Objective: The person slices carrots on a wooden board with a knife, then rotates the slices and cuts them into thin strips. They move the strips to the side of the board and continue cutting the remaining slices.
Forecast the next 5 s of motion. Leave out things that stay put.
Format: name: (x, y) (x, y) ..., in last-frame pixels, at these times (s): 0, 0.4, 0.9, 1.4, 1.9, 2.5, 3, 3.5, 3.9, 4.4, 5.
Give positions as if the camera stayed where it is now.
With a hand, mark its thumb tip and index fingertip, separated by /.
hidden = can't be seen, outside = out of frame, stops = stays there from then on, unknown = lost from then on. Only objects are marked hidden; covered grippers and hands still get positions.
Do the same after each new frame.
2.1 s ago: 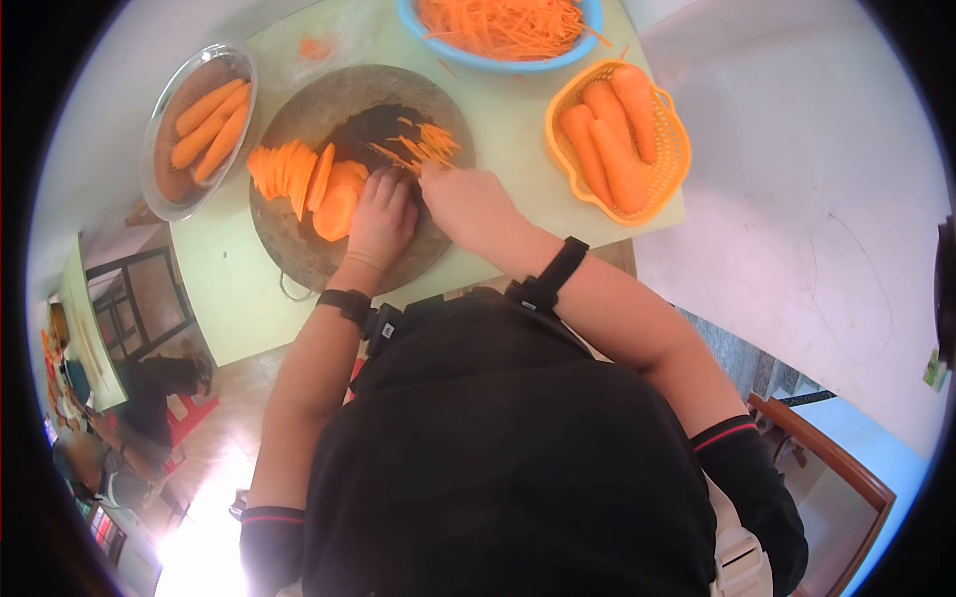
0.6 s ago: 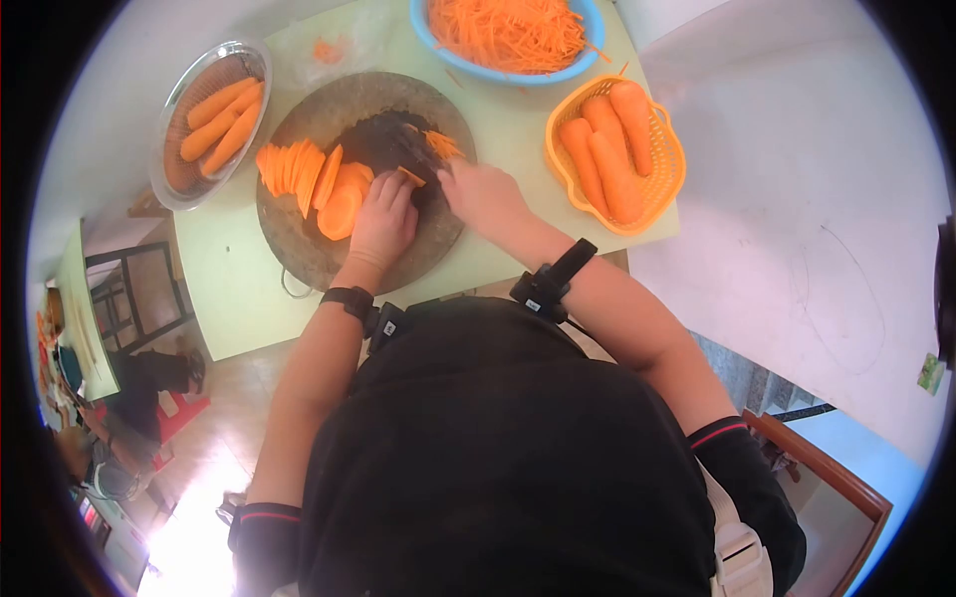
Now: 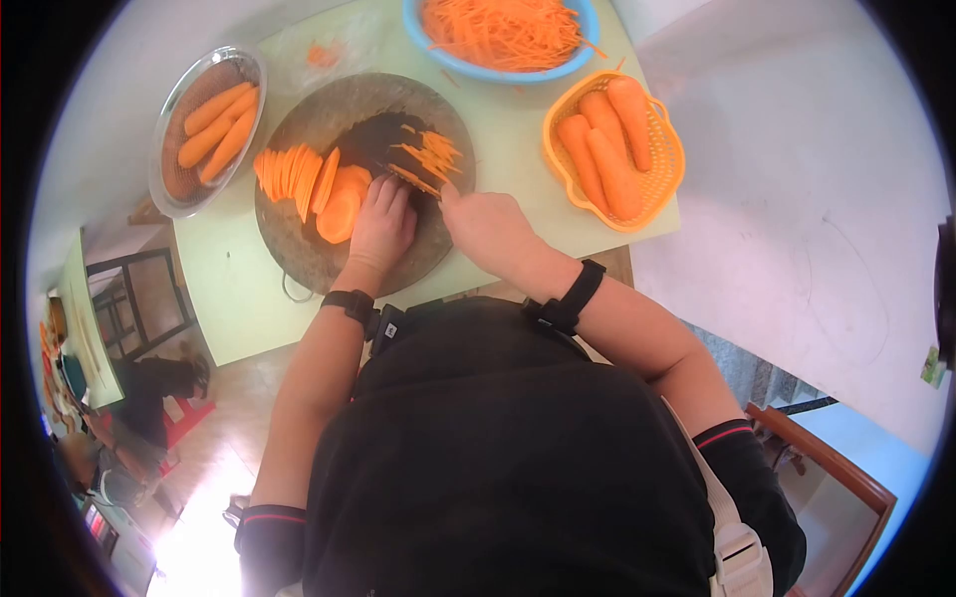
cleaver knife: (417, 182) (410, 160) (407, 174) (407, 167) (409, 174) (400, 167) (408, 175) (407, 164) (415, 180) (417, 189) (408, 193)
right hand: (457, 218)/(456, 204) (439, 191)/(449, 183) (448, 207)/(457, 200) (442, 197)/(450, 192) (442, 206)/(458, 202) (429, 191)/(445, 190) (439, 204)/(456, 203) (438, 189)/(454, 192) (441, 208)/(460, 210) (448, 218)/(460, 218) (451, 247)/(451, 235)

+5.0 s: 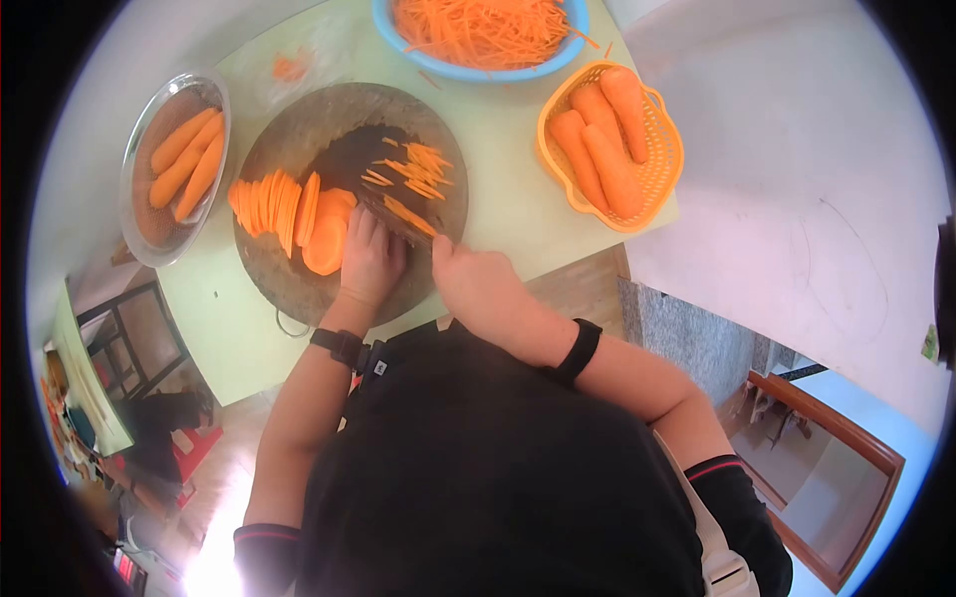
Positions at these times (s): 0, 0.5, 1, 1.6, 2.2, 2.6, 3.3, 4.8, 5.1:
cleaver knife: (400, 218) (409, 211) (413, 220) (408, 208) (414, 216) (414, 216) (415, 182) stops
left hand: (393, 230)/(395, 206) (390, 233)/(391, 207) (391, 233)/(393, 208) (391, 232)/(393, 207) (388, 232)/(391, 209) (390, 232)/(393, 211) (366, 259)/(373, 250) (307, 237)/(313, 202) (292, 239)/(282, 199)
right hand: (452, 272)/(451, 259) (445, 247)/(458, 242) (448, 255)/(467, 254) (444, 242)/(461, 243) (447, 252)/(466, 253) (448, 250)/(466, 251) (444, 205)/(459, 210) (450, 199)/(465, 200) (449, 200)/(464, 200)

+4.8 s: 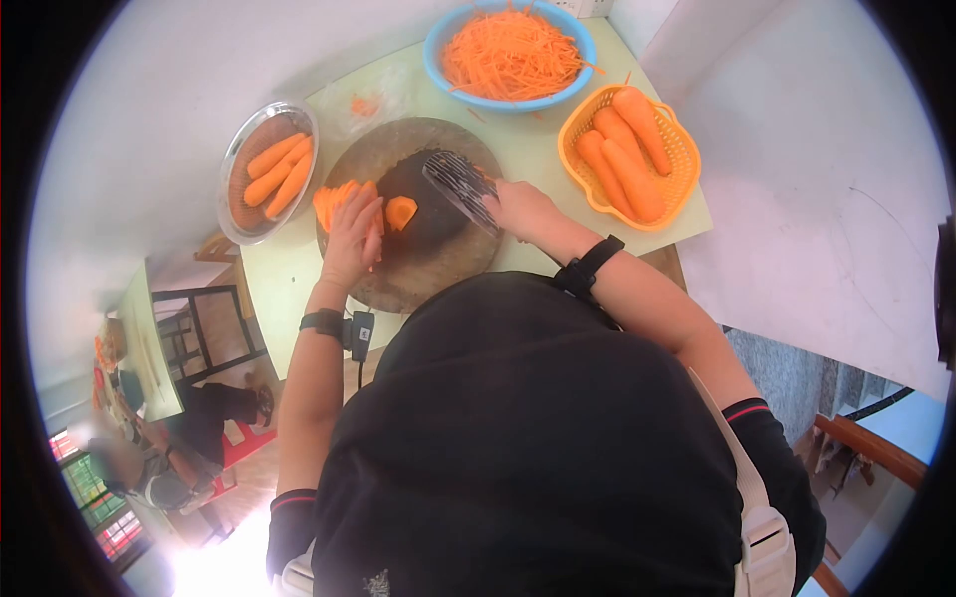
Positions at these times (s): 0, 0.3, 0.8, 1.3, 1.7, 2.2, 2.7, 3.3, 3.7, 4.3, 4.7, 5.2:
carrot slice: hidden hidden hidden hidden hidden hidden hidden (317, 200) (316, 202) (315, 204) (315, 206) (316, 241)
left hand: (373, 227)/(380, 200) (361, 227)/(356, 196) (352, 224)/(336, 195) (332, 216)/(311, 201) (324, 207)/(314, 203) (323, 198)/(317, 193) (325, 216)/(310, 208) (307, 228)/(302, 227) (317, 207)/(312, 206) (317, 202)/(314, 198) (308, 216)/(309, 214) (312, 249)/(315, 245)

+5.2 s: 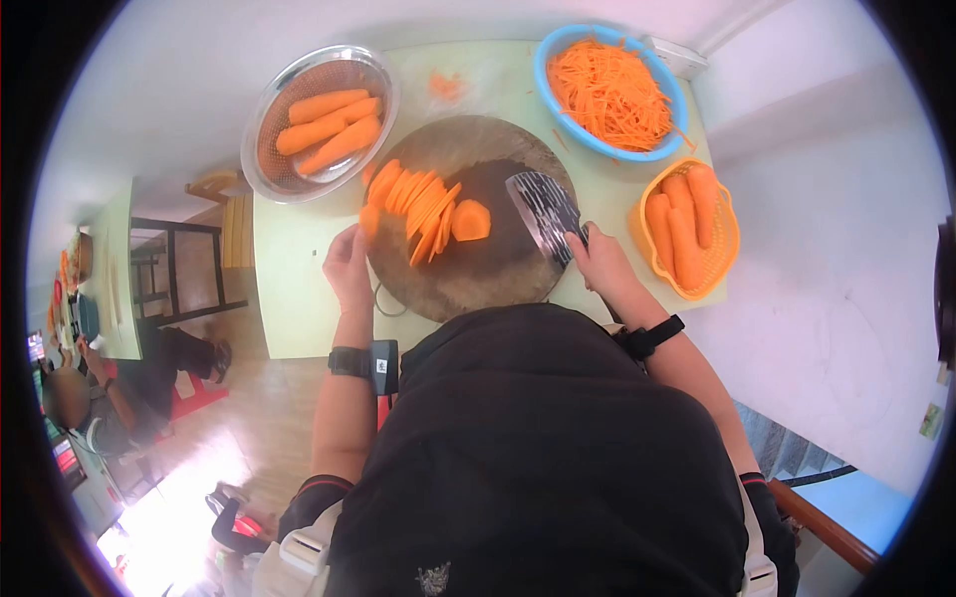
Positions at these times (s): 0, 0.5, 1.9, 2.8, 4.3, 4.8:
carrot slice: (369, 222) (392, 230) (392, 230) (392, 230) (395, 228) (512, 229)
left hand: (362, 231)/(362, 225) (355, 191)/(346, 190) (347, 210)/(342, 216) (349, 214)/(339, 208) (406, 241)/(401, 239) (508, 234)/(509, 232)

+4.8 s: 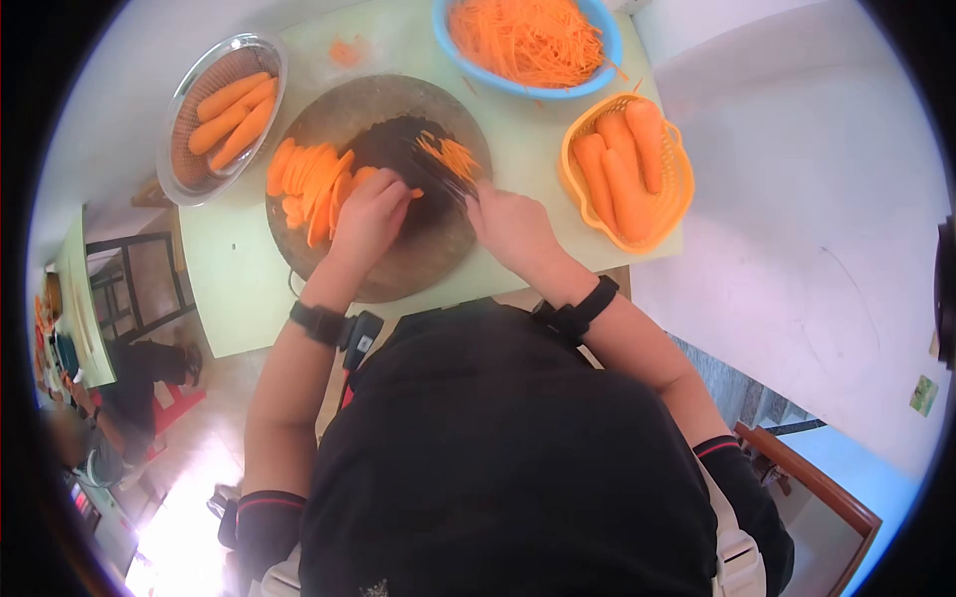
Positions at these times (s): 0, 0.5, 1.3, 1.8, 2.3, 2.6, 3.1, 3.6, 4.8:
cleaver knife: (442, 170) (446, 175) (444, 190) (444, 189) (448, 195) (442, 189) (445, 194) (451, 191) (442, 190)
left hand: (403, 200)/(403, 198) (421, 201)/(422, 187) stops
right hand: (471, 203)/(486, 203) (465, 204)/(478, 203) (490, 241)/(492, 231) (483, 228)/(485, 221) (493, 239)/(493, 230) (482, 231)/(485, 223) (491, 239)/(494, 232) (483, 228)/(494, 224) (484, 234)/(492, 228)

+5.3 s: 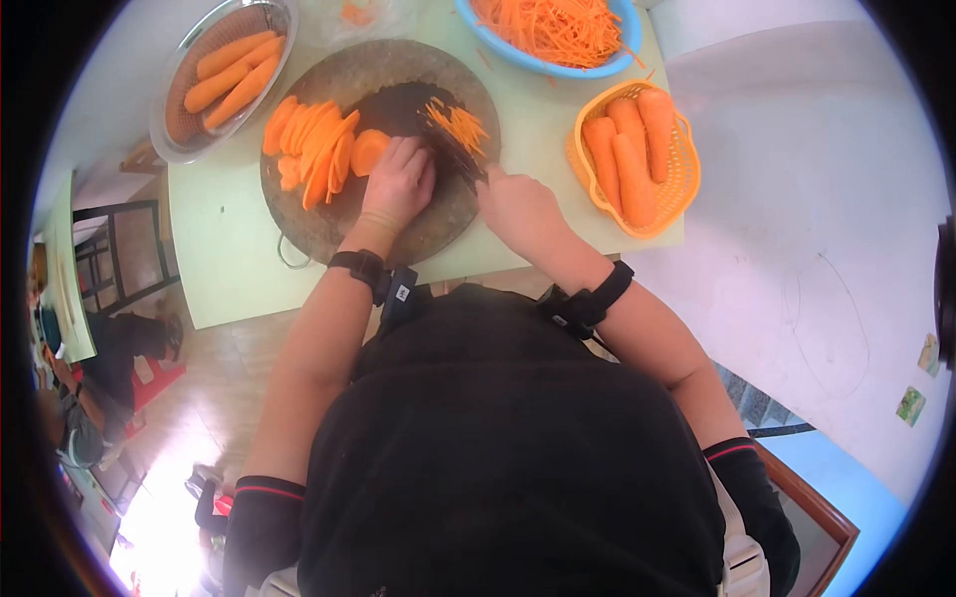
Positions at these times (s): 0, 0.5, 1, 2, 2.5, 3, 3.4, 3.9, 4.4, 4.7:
left hand: (427, 162)/(429, 155) (427, 161)/(430, 154) (427, 161)/(430, 154) (424, 159)/(424, 154) (422, 160)/(422, 155) (421, 161)/(422, 155) (422, 160)/(423, 152) (402, 159)/(400, 152) (345, 165)/(344, 139) (330, 160)/(270, 117)

